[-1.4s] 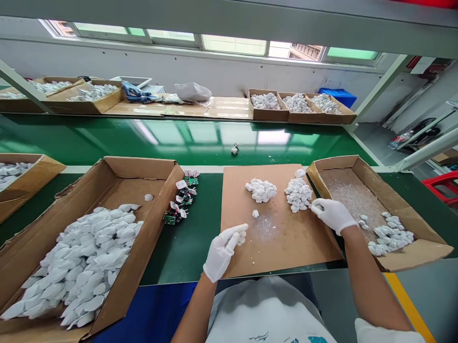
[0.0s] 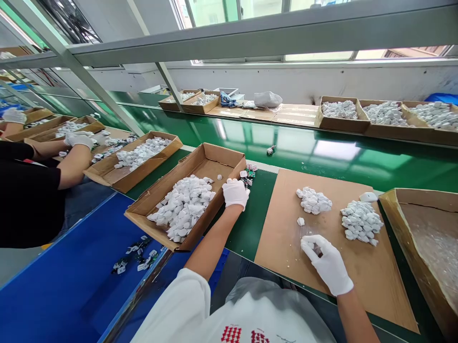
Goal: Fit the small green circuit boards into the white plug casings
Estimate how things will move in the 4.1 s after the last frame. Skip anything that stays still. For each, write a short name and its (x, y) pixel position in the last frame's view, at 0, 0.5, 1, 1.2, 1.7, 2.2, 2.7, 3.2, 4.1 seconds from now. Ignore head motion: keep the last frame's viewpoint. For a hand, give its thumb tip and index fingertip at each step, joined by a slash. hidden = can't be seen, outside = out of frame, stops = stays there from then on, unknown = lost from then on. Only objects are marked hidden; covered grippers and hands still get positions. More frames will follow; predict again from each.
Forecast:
green circuit board with wired white plug plate: (243, 185) (284, 226) (288, 232) (287, 233) (288, 238) (288, 238) (287, 239) (288, 238) (291, 235)
left hand: (247, 189)/(241, 185) (281, 226)/(289, 217) (288, 225)/(294, 222) (286, 224)/(294, 222) (289, 229)/(296, 223) (290, 231)/(294, 225) (289, 234)/(291, 226) (290, 235)/(293, 227) (287, 235)/(292, 222)
right hand: (304, 245)/(303, 244) (306, 236)/(302, 231) (296, 236)/(292, 230) (298, 235)/(293, 229) (297, 236)/(293, 234) (293, 236)/(293, 235) (293, 237)/(291, 234) (296, 238)/(288, 236) (291, 240)/(292, 232)

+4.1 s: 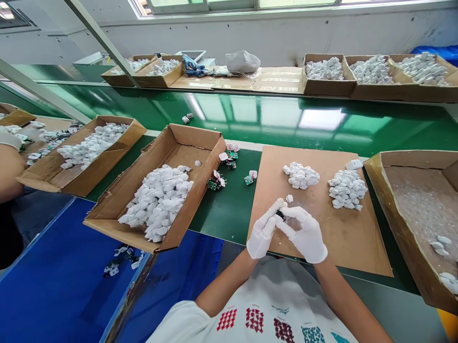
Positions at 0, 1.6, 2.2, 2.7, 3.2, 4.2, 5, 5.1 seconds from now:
green circuit board with wired white plug plate: (280, 216) (275, 206) (275, 209) (275, 210) (271, 211) (276, 213) (271, 218) (269, 219)
left hand: (276, 217)/(281, 202) (272, 210)/(281, 216) (273, 214)/(280, 208) (277, 222)/(279, 212) (273, 220)/(278, 207) (272, 215)/(285, 227) (271, 215)/(283, 227) (271, 216)/(281, 229)
right hand: (281, 221)/(281, 213) (279, 220)/(280, 209) (281, 220)/(283, 213) (283, 221)/(276, 221) (279, 218)/(277, 215) (278, 225)/(277, 215) (272, 234)/(273, 225) (272, 234)/(271, 225)

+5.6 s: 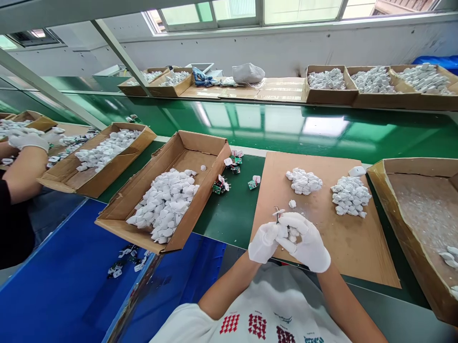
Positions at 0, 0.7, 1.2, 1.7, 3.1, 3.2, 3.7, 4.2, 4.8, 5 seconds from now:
green circuit board with wired white plug plate: (279, 219) (286, 218) (277, 220) (271, 221) (277, 222) (276, 222) (276, 225) (274, 224) (270, 224) (269, 221)
small white plug casing: (293, 233) (284, 226) (278, 224) (275, 223) (280, 226) stops
left hand: (275, 224)/(282, 238) (290, 227)/(286, 231) (286, 227)/(283, 213) (281, 225)/(281, 212) (273, 218)/(282, 232) (274, 218)/(282, 234) (275, 217)/(284, 231) (276, 217)/(287, 235) (278, 222)/(285, 227) (277, 219)/(281, 228)

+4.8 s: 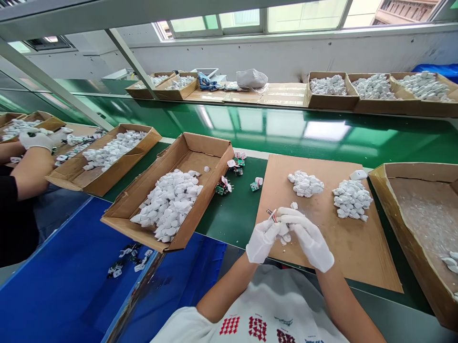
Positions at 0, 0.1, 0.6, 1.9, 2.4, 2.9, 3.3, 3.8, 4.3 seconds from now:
green circuit board with wired white plug plate: (276, 219) (274, 217) (279, 220) (306, 136) (292, 128) stops
small white plug casing: (294, 206) (294, 206) (294, 206) (294, 206) hidden hidden hidden hidden (321, 243)
left hand: (281, 223)/(287, 228) (280, 220)/(283, 229) (279, 223)/(289, 229) (273, 211)/(280, 207) (273, 212)/(279, 208) (274, 215)/(280, 210) (272, 213)/(278, 208) (255, 191)/(252, 176) (263, 193)/(266, 184)
right hand: (288, 227)/(279, 223) (283, 229)/(278, 219) (284, 223)/(282, 229) (304, 133)/(307, 130) (291, 208)/(290, 208) (359, 214)/(358, 208) (362, 220)/(364, 219) (325, 228)/(322, 220) (318, 232)/(317, 226)

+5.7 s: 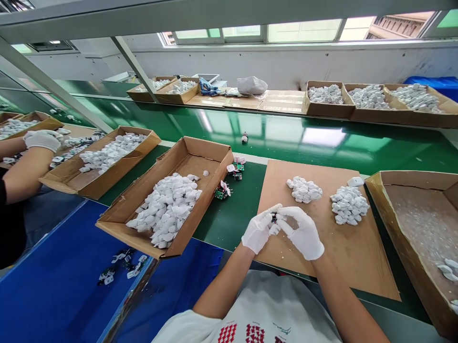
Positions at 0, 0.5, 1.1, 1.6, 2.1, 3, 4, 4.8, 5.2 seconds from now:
green circuit board with wired white plug plate: (274, 221) (275, 220) (273, 224) (275, 225) (279, 228) (284, 226) (280, 228) (279, 235) (267, 225)
left hand: (274, 213)/(281, 207) (274, 216)/(280, 212) (275, 219)/(279, 213) (277, 222)/(277, 214) (281, 230)/(282, 217) (279, 231)/(278, 208) (287, 243)/(281, 204) (278, 236)/(290, 219) (275, 229)/(278, 212)
right hand: (280, 219)/(276, 214) (282, 221)/(278, 217) (277, 221)/(277, 221) (279, 223)/(279, 220) (290, 228)/(280, 225) (285, 232)/(284, 220) (285, 230)/(280, 219) (288, 232)/(282, 227) (282, 234)/(279, 226)

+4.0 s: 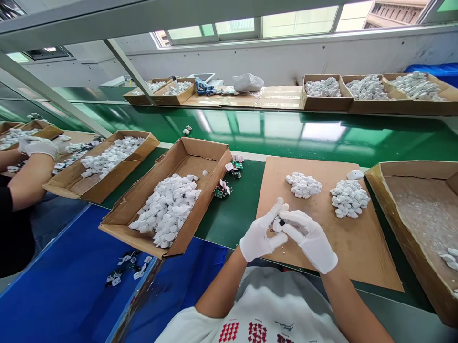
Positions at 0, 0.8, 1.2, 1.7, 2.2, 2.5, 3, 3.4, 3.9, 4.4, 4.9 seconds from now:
green circuit board with wired white plug plate: (280, 223) (279, 231) (266, 220) (271, 224) (274, 219) (272, 219) (272, 217) (271, 217) (275, 215) (272, 215) (270, 225)
left hand: (287, 238)/(280, 199) (278, 231)/(289, 214) (274, 224)/(277, 207) (270, 231)/(282, 223) (275, 226)/(281, 203) (273, 227)/(278, 202) (271, 219)/(278, 205) (266, 215)/(282, 226) (274, 220)/(282, 225) (278, 224)/(280, 220) (281, 228)/(279, 215)
right hand: (285, 225)/(279, 214) (287, 227)/(281, 222) (282, 229)/(279, 221) (278, 231)/(275, 227) (282, 229)/(279, 223) (282, 227)/(276, 225) (280, 225)/(275, 220) (277, 226)/(273, 218) (278, 223)/(274, 221) (280, 224)/(280, 218) (284, 231)/(279, 220)

